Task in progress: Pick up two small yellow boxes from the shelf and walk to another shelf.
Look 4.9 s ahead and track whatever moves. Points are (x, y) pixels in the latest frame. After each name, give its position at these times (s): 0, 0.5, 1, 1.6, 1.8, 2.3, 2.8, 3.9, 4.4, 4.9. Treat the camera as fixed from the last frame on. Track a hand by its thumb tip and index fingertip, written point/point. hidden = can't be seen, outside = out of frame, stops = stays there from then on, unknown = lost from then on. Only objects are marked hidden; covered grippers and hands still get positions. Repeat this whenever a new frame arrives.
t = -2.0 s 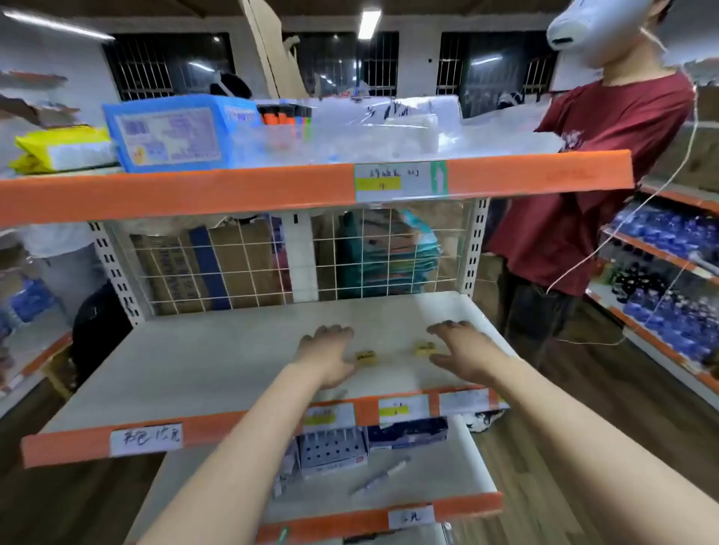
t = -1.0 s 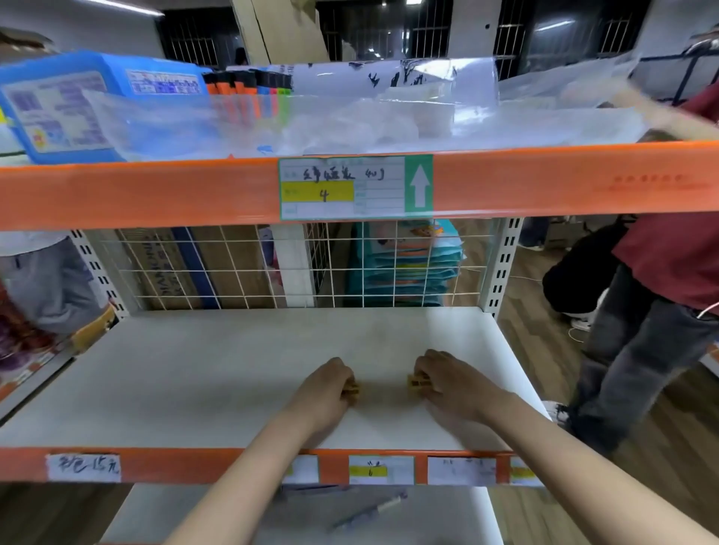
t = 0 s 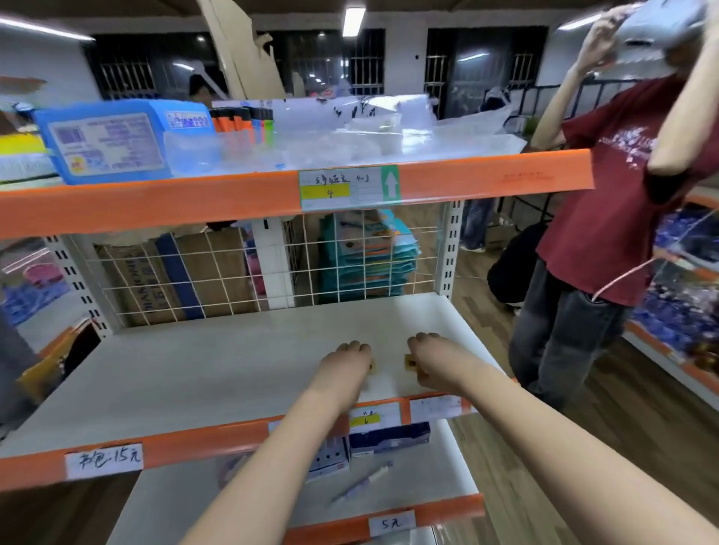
small yellow box: (372, 366) (534, 483) outside hidden hidden outside outside outside outside outside
small yellow box: (410, 363) (603, 517) outside hidden hidden hidden outside outside outside outside
left hand: (348, 368)/(361, 351) (525, 477)/(524, 464) outside unknown
right hand: (423, 360)/(415, 349) (628, 533)/(615, 498) unknown

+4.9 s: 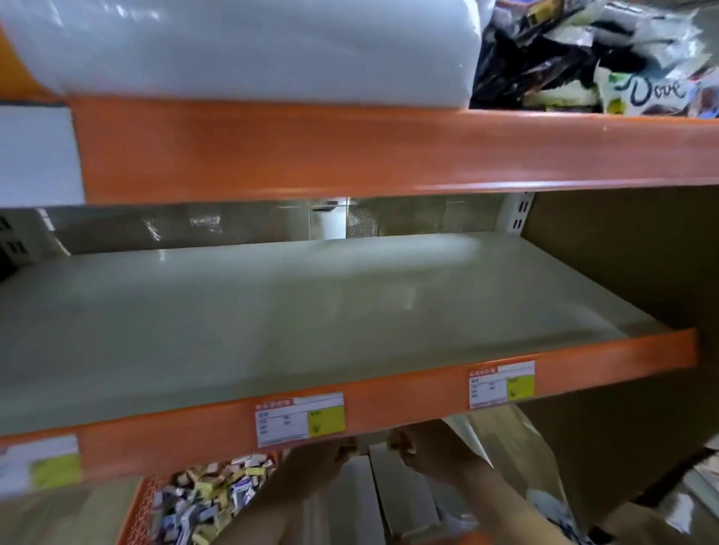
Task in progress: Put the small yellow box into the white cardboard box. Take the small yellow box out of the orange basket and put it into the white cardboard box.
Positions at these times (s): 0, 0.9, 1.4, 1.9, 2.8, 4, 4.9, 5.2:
small yellow box: (347, 451) (333, 512) (334, 488) (331, 485) (353, 499) (395, 460) (391, 464) (392, 465)
small yellow box: (402, 445) (396, 470) (384, 453) hidden hidden (378, 465) stops
left hand: (351, 445)/(350, 432) (332, 505)/(334, 485) (334, 480)/(336, 466) (332, 480)/(334, 464) (351, 491)/(349, 462) (408, 525)/(401, 519) (402, 526)/(395, 529) (370, 521)/(371, 519)
right hand: (401, 448)/(395, 438) (397, 472)/(391, 459) (385, 454)/(382, 453) (370, 458)/(368, 459) (348, 501)/(344, 482) (407, 447)/(397, 444) (404, 449)/(395, 440) (365, 440)/(358, 429)

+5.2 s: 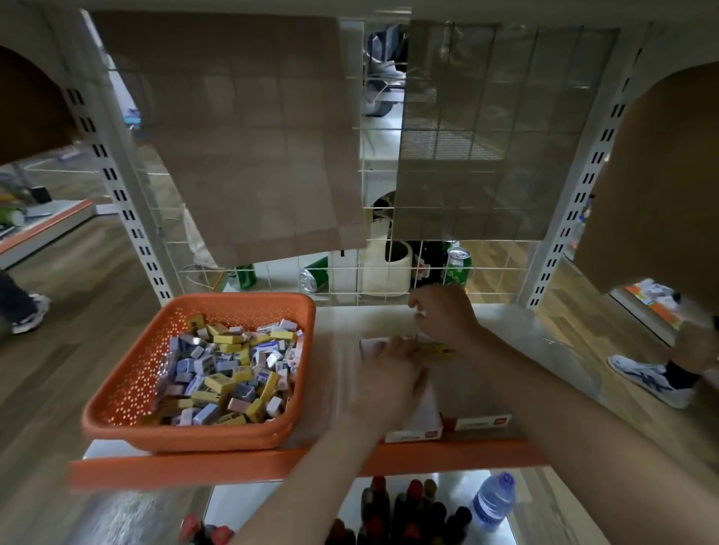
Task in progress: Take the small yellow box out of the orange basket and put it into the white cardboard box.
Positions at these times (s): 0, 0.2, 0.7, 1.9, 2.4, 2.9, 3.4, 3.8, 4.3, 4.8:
small yellow box: hidden hidden hidden (265, 338) (312, 318) (411, 317) (462, 327) (434, 345) (427, 345) hidden
small yellow box: hidden hidden hidden hidden (258, 333) (331, 334) (395, 340) (392, 342) (389, 344) (408, 339)
left hand: (424, 382)/(422, 390) (321, 337)/(327, 331) (200, 364)/(217, 347) (226, 355)/(230, 342) (266, 325)/(266, 316) (329, 336)/(328, 323) (397, 336)/(393, 324) (395, 336)/(392, 326) (392, 341)/(390, 331) (404, 337)/(403, 324)
right hand: (417, 310)/(409, 299) (354, 302)/(345, 296) (240, 369)/(233, 355) (271, 346)/(258, 328) (308, 337)/(297, 308) (409, 329)/(401, 310) (462, 339)/(453, 323) (440, 345)/(434, 343) (438, 342)/(430, 341) (401, 352)/(403, 333)

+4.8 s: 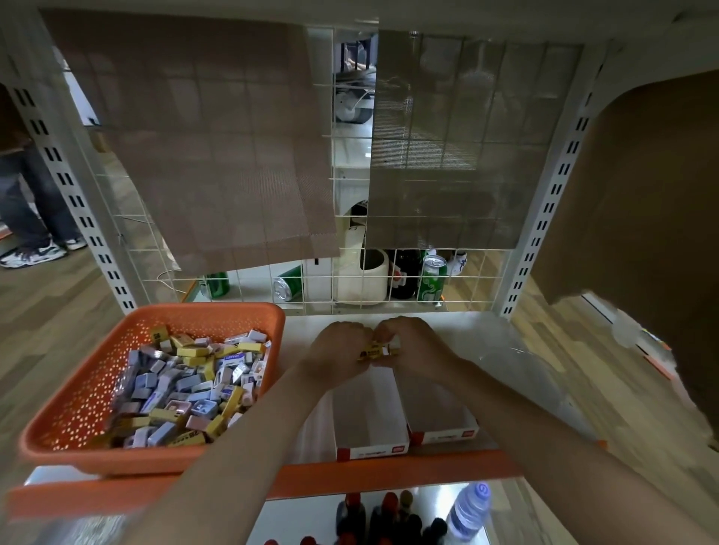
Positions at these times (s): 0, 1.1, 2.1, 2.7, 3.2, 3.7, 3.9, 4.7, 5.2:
small yellow box: (376, 351) (422, 356) (419, 362) hidden hidden hidden hidden hidden hidden
small yellow box: hidden hidden hidden hidden hidden hidden hidden (220, 343) (233, 336)
left hand: (372, 349)/(372, 335) (435, 425)/(412, 429) (434, 432)/(417, 435) (414, 374)/(405, 368) (166, 336)/(177, 303) (146, 361)/(160, 340) (150, 366)/(166, 346) (156, 366)/(178, 361) (185, 349)/(196, 337)
right hand: (369, 364)/(372, 344) (439, 346)/(430, 346) (435, 360)/(426, 359) (415, 331)/(406, 323) (228, 352)/(209, 341) (205, 366)/(214, 358) (214, 355)/(213, 357) (224, 352)/(215, 340) (226, 358)/(227, 337)

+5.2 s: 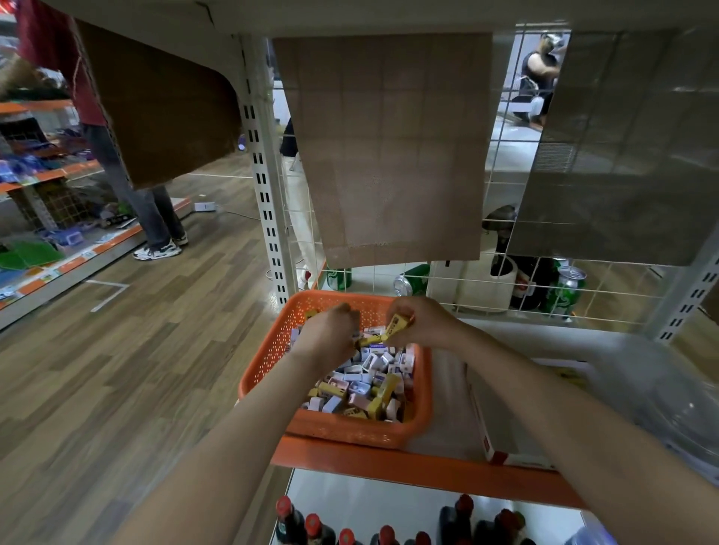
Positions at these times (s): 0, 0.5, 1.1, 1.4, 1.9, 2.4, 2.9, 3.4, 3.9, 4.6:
small yellow box: (397, 326) (468, 305) (570, 342) (556, 364) (545, 366) (550, 371) (556, 377) (556, 377) hidden hidden
small white box: hidden (418, 330) (496, 344) (521, 359) (508, 361) (517, 360) (527, 344) (656, 352) hidden hidden
left hand: (352, 332)/(358, 323) (412, 331)/(420, 320) (493, 348)/(497, 337) (517, 358)/(522, 348) (505, 360)/(509, 351) (514, 360)/(519, 324) (531, 349)/(528, 318) (557, 387)/(562, 356) (572, 390)/(569, 363) (438, 327)/(444, 300)
right hand: (386, 345)/(386, 326) (457, 330)/(450, 299) (580, 356)/(556, 337) (571, 368)/(550, 358) (563, 369)/(548, 364) (530, 368)/(528, 347) (531, 355)/(537, 340) (646, 367)/(639, 349) (708, 413)/(703, 391) (511, 329)/(504, 316)

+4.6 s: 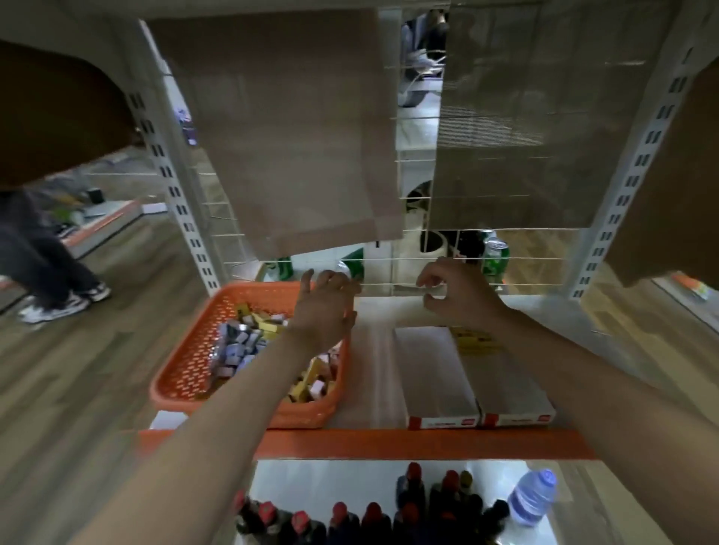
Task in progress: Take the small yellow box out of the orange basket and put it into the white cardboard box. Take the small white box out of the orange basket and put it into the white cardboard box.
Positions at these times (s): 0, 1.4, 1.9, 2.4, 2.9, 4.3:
small white box: hidden (315, 324) (326, 311) (332, 308) (382, 304) (576, 371)
small white box: hidden hidden hidden (276, 336) (314, 326) (509, 329)
left hand: (356, 307)/(363, 280) (266, 338)/(274, 330) (263, 341)/(269, 337) (277, 337)/(283, 305) (318, 331)/(317, 303) (511, 332)/(521, 297)
right hand: (424, 302)/(419, 290) (329, 325)/(307, 319) (336, 316)/(319, 305) (339, 314)/(324, 302) (383, 311)/(374, 297) (593, 356)/(583, 331)

